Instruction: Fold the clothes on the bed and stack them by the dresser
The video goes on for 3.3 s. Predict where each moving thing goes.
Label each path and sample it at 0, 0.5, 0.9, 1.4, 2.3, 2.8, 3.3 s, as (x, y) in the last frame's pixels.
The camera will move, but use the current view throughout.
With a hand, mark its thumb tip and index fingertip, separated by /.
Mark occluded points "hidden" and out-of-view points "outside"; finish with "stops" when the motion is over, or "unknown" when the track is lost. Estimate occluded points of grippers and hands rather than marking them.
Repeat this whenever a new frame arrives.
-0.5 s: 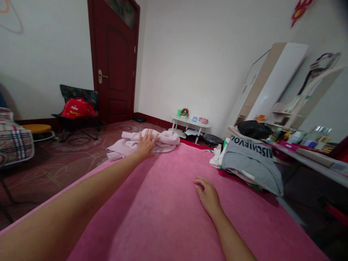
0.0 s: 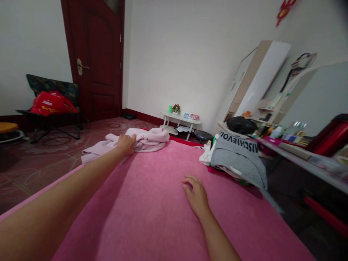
pale pink sweatshirt: (136, 142) (142, 203) (154, 206) (157, 210) (135, 242) (151, 211) (160, 215)
left hand: (135, 149)/(134, 138) (172, 179)/(165, 179) (152, 162)/(148, 156) (155, 167)/(156, 159) (163, 159)/(161, 138) (120, 163)/(123, 158) (133, 158)/(135, 155)
right hand: (187, 185)/(182, 182) (195, 179)/(193, 177) (199, 175)/(193, 176) (183, 178)/(182, 174) (137, 235)/(122, 225) (183, 181)/(184, 177) (195, 175)/(192, 175)

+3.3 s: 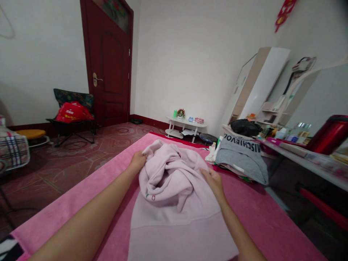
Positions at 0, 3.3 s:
pale pink sweatshirt: (175, 199) (191, 179)
right hand: (202, 169)/(200, 169) (248, 195)/(236, 188)

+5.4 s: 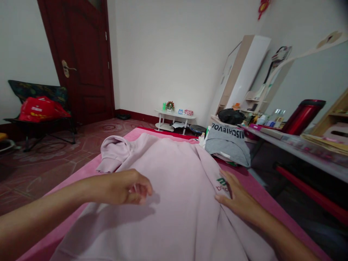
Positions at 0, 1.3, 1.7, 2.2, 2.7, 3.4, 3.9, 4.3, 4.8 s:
pale pink sweatshirt: (171, 196) (171, 198) (171, 202) (172, 204) (169, 207) (167, 171) (167, 171) (167, 171) (163, 186)
right hand: (218, 195)/(216, 174) (220, 178)/(216, 176) (229, 222)/(225, 223) (232, 240)/(226, 238) unknown

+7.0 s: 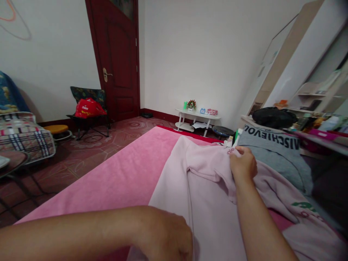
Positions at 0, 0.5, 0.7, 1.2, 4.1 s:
pale pink sweatshirt: (207, 196) (204, 191) (201, 188) (201, 181) (209, 190)
left hand: outside (195, 193)/(194, 181) (195, 192)/(193, 180) (196, 198)/(198, 184) (180, 153)/(184, 145)
right hand: (235, 153)/(237, 148) (201, 152)/(202, 147) (198, 149)/(203, 144) (202, 146)/(201, 146) (144, 256)/(138, 237)

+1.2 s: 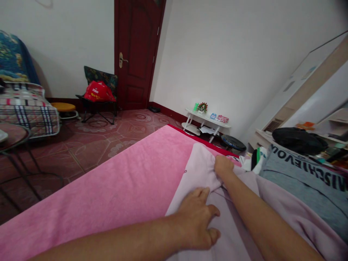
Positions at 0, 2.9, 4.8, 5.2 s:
pale pink sweatshirt: (217, 203) (233, 223) (234, 257) outside
left hand: (222, 237)/(221, 214) (196, 165)/(202, 156) (222, 222)/(227, 220) outside/(246, 260)
right hand: (220, 160)/(218, 159) outside outside unknown

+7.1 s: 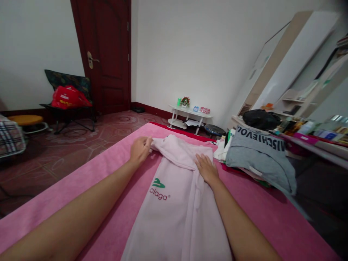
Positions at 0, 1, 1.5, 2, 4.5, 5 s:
pale pink sweatshirt: (177, 196) (182, 205) (185, 190) (182, 189) (190, 171) (196, 161)
left hand: (150, 141)/(152, 142) (195, 195)/(197, 189) outside/(218, 247) outside/(218, 224) (179, 150)/(172, 149) (185, 133)/(172, 116)
right hand: (195, 161)/(196, 155) (204, 160)/(203, 155) (210, 158)/(215, 150) (201, 155)/(199, 150) (206, 166)/(207, 168) (220, 154)/(222, 148)

